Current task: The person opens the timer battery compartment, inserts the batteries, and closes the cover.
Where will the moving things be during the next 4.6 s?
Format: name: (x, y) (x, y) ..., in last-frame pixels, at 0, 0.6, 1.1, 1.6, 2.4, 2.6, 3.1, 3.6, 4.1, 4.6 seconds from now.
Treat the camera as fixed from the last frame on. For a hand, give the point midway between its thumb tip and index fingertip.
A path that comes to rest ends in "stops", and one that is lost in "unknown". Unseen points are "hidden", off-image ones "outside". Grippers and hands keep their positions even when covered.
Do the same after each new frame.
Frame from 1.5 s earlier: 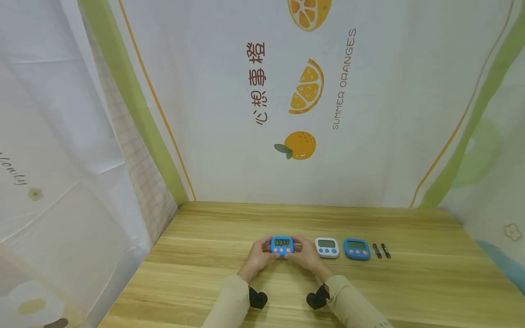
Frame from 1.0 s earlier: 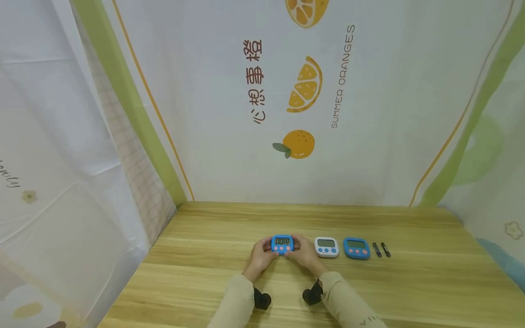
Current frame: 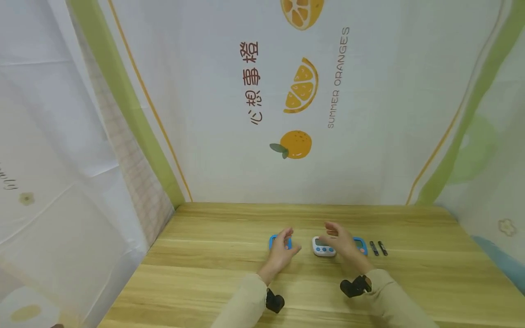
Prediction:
white digital timer: (324, 246) (323, 246) (319, 247) (318, 248) (312, 222) (309, 220) (305, 221) (303, 223) (301, 227) (299, 229)
left hand: (292, 239) (313, 250) (310, 251) (309, 250) (299, 224) (296, 221) (292, 220) stops
right hand: (319, 231) (322, 242) (321, 247) (320, 249) (315, 223) (313, 222) (309, 224) (307, 227) (305, 220) (304, 226)

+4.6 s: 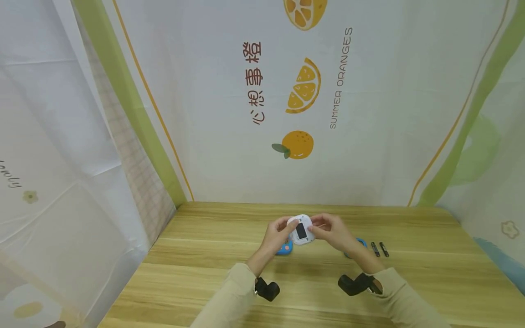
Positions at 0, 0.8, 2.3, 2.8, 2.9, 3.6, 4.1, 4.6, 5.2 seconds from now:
white digital timer: (301, 230) (301, 231) (298, 239) (292, 236) (292, 236) (295, 237) stops
white battery cover: hidden (310, 230) (315, 228) (319, 255) (319, 261) (319, 281) stops
left hand: (293, 223) (295, 228) (294, 237) stops
right hand: (305, 226) (302, 225) (309, 227) (312, 250) (312, 258) (312, 278) (343, 243) (379, 241) (383, 250)

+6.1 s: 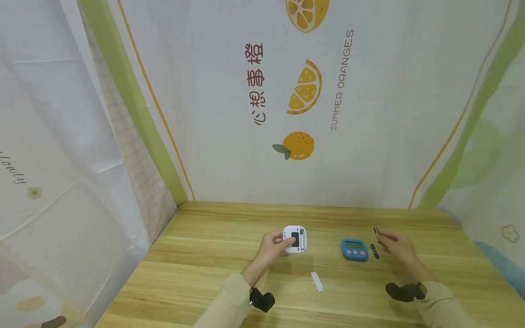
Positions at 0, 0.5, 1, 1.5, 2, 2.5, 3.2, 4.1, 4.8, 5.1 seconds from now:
black AAA battery: (377, 234) (332, 231) (309, 239) (303, 238) (302, 238) (301, 239) (304, 243) (304, 244) (298, 241) (298, 241)
right hand: (374, 235) (329, 230) (304, 239) (299, 241) (299, 242) (297, 244) (300, 241) (300, 244) (312, 257) (310, 271)

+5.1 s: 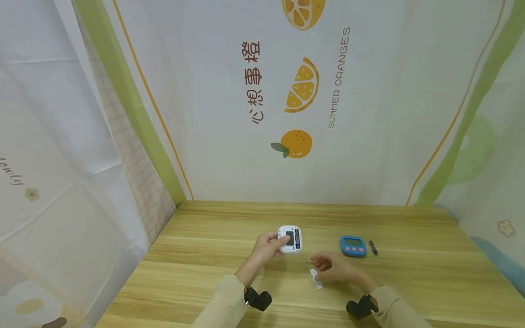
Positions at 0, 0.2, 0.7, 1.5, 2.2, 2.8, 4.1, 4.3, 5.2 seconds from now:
white battery cover: (317, 279) (316, 278) (317, 277) (318, 256) (301, 236) (298, 240) (299, 240) (298, 237) hidden
right hand: (310, 269) (309, 274) (311, 279) (311, 249) (297, 232) (295, 235) (293, 236) (293, 235) (292, 243)

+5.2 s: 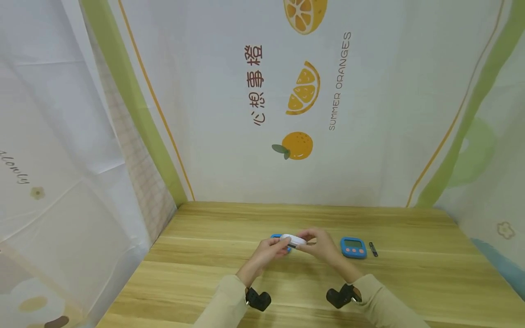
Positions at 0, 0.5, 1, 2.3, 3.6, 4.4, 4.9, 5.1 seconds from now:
white digital timer: (293, 241) (294, 238) (304, 240) (311, 239) stops
blue digital timer: (353, 247) (353, 247) (353, 247) (353, 247) (353, 245) (348, 248) (347, 237) (343, 232)
left hand: (285, 242) (283, 238) (293, 243) (303, 245) (346, 249) (338, 252) (334, 238) (330, 233)
right hand: (293, 244) (296, 240) (305, 242) (312, 243) (355, 241) (351, 245) (351, 239) (347, 234)

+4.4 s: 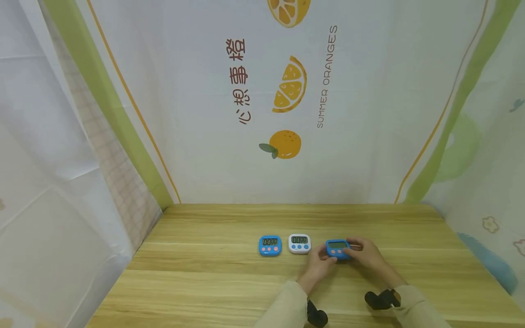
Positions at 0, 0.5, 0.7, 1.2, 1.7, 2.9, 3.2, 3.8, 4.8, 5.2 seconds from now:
blue digital timer: (338, 249) (337, 239) (332, 234) (313, 228) (296, 226) (288, 230) (288, 236) (289, 234) (291, 238) (289, 241)
left hand: (328, 252) (324, 239) (320, 234) (300, 227) (284, 226) (278, 223) (281, 224) (281, 226) (284, 230) (282, 232)
right hand: (341, 245) (341, 239) (337, 235) (318, 227) (302, 223) (295, 227) (291, 229) (293, 226) (294, 233) (295, 235)

